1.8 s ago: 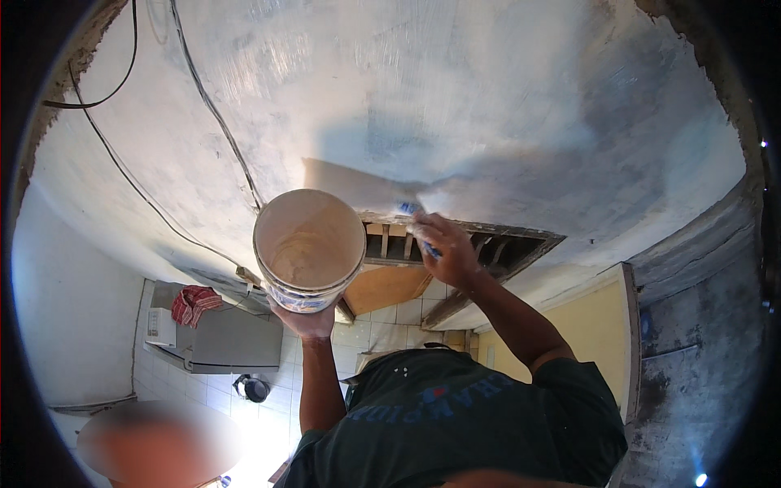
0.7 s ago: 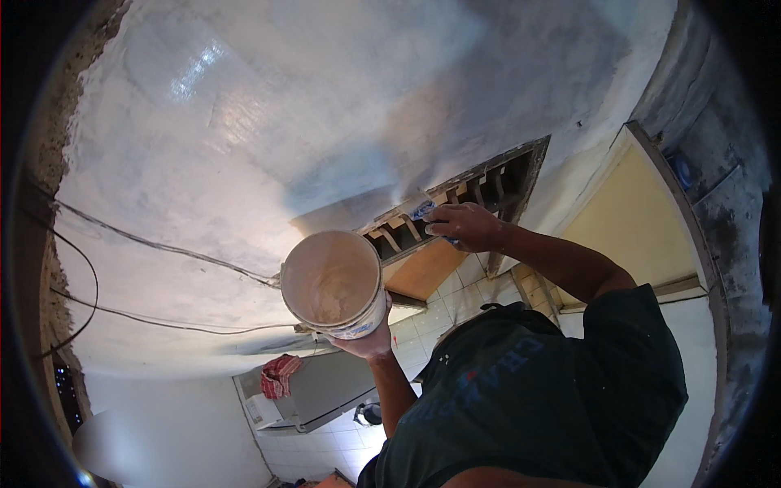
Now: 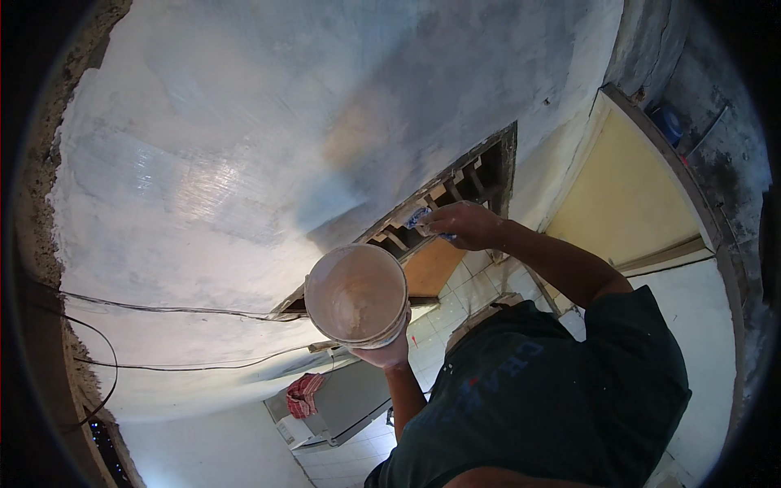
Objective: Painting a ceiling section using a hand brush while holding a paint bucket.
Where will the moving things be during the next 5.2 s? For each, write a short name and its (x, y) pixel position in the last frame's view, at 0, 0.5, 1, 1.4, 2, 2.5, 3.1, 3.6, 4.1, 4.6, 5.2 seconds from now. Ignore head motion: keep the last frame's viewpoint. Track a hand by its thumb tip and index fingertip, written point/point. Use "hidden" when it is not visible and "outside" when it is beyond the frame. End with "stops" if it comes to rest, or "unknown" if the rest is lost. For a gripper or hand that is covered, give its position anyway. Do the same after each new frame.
white paint bucket with blue label: (356, 296) (410, 284) (418, 271) (431, 265) (448, 253) (429, 240) (390, 254) (373, 270) (375, 278) (374, 280) (380, 281)
blue-handled paintbrush: (419, 220) (439, 260) (442, 268) (470, 221) (494, 241) (468, 221) (443, 142) (441, 119) (454, 171) (464, 192) (468, 180)
left hand: (342, 340)/(352, 303) (354, 325)/(363, 293) (359, 314)/(368, 282) (372, 307)/(388, 276) (383, 281)/(403, 254) (371, 279)/(395, 249) (394, 291)/(356, 277) (366, 299)/(344, 281) (352, 318)/(341, 294) (343, 324)/(342, 296) (342, 327)/(350, 294)
right hand: (443, 235)/(428, 228) (458, 253)/(450, 245) (462, 269)/(446, 270) (492, 201)/(491, 202) (524, 238)/(514, 228) (491, 233)/(484, 227) (455, 165)/(454, 173) (455, 148)/(454, 159) (465, 189)/(467, 187) (473, 204)/(477, 208) (478, 193)/(482, 194)

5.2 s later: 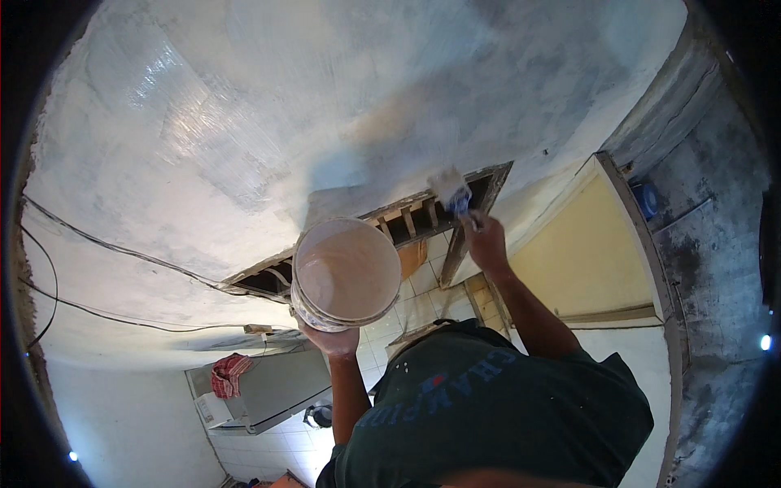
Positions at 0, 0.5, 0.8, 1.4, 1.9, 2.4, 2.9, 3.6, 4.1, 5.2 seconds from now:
white paint bucket with blue label: (345, 274) (352, 267) (356, 264) (338, 279) (335, 276) (335, 274) (331, 276) (368, 255) (393, 246) (500, 212)
blue-handled paintbrush: (458, 201) (474, 206) (457, 160) (410, 184) (411, 177) (401, 193) (397, 204) (485, 144) (506, 119) (540, 240)
left hand: (296, 311)/(311, 279) (309, 303)/(315, 272) (319, 299)/(319, 270) (313, 315)/(309, 289) (324, 313)/(303, 290) (288, 314)/(305, 283) (290, 314)/(304, 284) (362, 292)/(336, 265) (333, 272)/(362, 246) (422, 200)/(460, 186)
right hand: (463, 217)/(466, 218) (477, 216)/(483, 220) (464, 182)/(467, 188) (415, 204)/(418, 211) (415, 203)/(419, 209) (408, 218)/(414, 218) (408, 230)/(411, 219) (483, 166)/(487, 162) (511, 138)/(517, 143) (563, 261)/(555, 247)

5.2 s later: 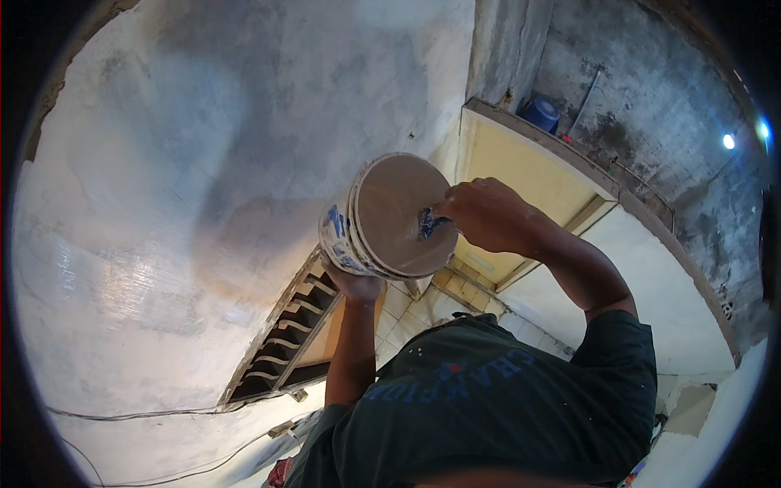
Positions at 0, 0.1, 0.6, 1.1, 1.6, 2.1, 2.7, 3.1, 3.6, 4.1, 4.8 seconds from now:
white paint bucket with blue label: (390, 217) (390, 212) (388, 204) (395, 185) (387, 154) (369, 162) (381, 158) (373, 170) (363, 191) (368, 201) (373, 190)
blue-handled paintbrush: (430, 220) (428, 219) (406, 214) (440, 138) (433, 38) (412, 39) outside (393, 57) (407, 107) (407, 49) (407, 8)
left hand: (320, 249)/(344, 218) (318, 244)/(343, 214) (312, 235)/(336, 206) (326, 226)/(359, 195) (327, 203)/(366, 167) (321, 210)/(358, 174) (333, 206)/(371, 171) (330, 220)/(363, 184) (321, 241)/(349, 203) (328, 246)/(360, 209) (349, 235)/(358, 203)
right hand: (461, 223)/(448, 216) (460, 221)/(448, 218) (442, 211)/(434, 209) (462, 151)/(457, 144) (459, 63)/(444, 49) (435, 47)/(423, 40) outside (426, 54)/(417, 52) (427, 115)/(416, 105) (428, 74)/(415, 64) (428, 39)/(418, 28)

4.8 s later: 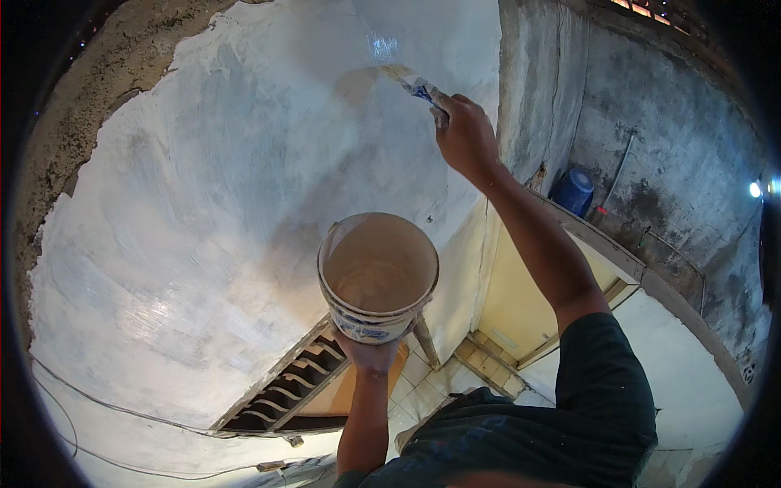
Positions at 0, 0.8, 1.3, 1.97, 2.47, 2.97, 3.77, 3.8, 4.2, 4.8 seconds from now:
white paint bucket with blue label: (377, 277) (388, 276) (397, 277) (382, 291) (359, 271) (348, 244) (369, 252) (370, 251) (367, 258) (402, 268)
blue-handled paintbrush: (421, 90) (423, 136) (429, 279) (401, 303) (412, 102) (399, 47) (417, 106) (417, 96) (384, 42) (449, 194)
left hand: (345, 317)/(364, 285) (337, 313)/(355, 281) (323, 313)/(350, 280) (309, 329)/(329, 294) (305, 329)/(330, 289) (303, 308)/(333, 264) (321, 310)/(357, 270) (321, 308)/(358, 269) (313, 309)/(356, 271) (324, 292)/(358, 266)
right hand: (441, 124)/(433, 112) (443, 154)/(440, 141) (469, 271)/(451, 263) (422, 293)/(417, 292) (437, 119)/(426, 112) (430, 50)/(421, 41) (445, 89)/(436, 85) (443, 80)/(433, 76) (425, 57)/(421, 51) (488, 183)/(476, 162)

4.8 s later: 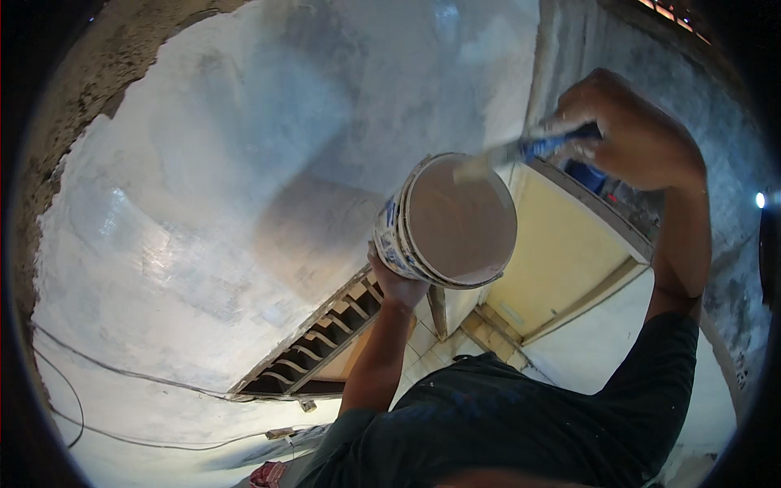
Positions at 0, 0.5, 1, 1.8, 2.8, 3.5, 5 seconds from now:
white paint bucket with blue label: (448, 223) (476, 219) (458, 193) (417, 190) (429, 173) (418, 183) (397, 217)
blue-handled paintbrush: (527, 149) (491, 225) (503, 166) (465, 75) outside outside (447, 88)
left hand: (370, 243)/(405, 219) (391, 218)/(423, 197) (379, 220)/(417, 191) (402, 240)/(395, 200) (357, 221)/(410, 187) (360, 229)/(409, 196) (341, 258)/(381, 225)
right hand: (560, 144)/(551, 126) (511, 238)/(509, 234) (536, 184)/(530, 175) (490, 85)/(482, 74) outside outside (476, 113)/(461, 93)

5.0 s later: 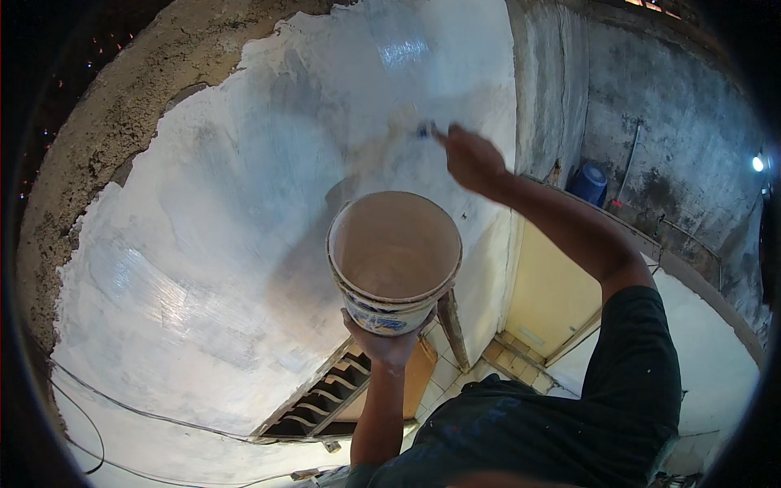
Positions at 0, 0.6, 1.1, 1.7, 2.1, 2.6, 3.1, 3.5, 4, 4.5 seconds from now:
white paint bucket with blue label: (394, 261) (391, 276) (393, 281) (387, 293) (391, 300) (401, 303) (416, 304) (418, 305) (415, 310) (410, 315)
blue-handled paintbrush: (426, 129) (434, 118) (430, 153) (438, 196) (449, 218) (461, 161) (445, 302) (436, 310) (450, 295) (464, 259)
left hand: (345, 305)/(381, 270) (347, 318)/(384, 285) (352, 321)/(387, 290) (343, 338)/(375, 300) (348, 335)/(379, 306) (358, 335)/(386, 306) (355, 332)/(377, 305) (356, 335)/(375, 309) (359, 341)/(382, 314) (363, 344)/(375, 320)
right hand: (456, 150)/(440, 132) (461, 151)/(444, 133) (460, 166)/(448, 159) (464, 205)/(456, 199) (469, 231)/(457, 220) (476, 187)/(472, 179) (475, 298)/(471, 299) (460, 310)/(458, 310) (467, 310)/(463, 305) (474, 273)/(469, 273)

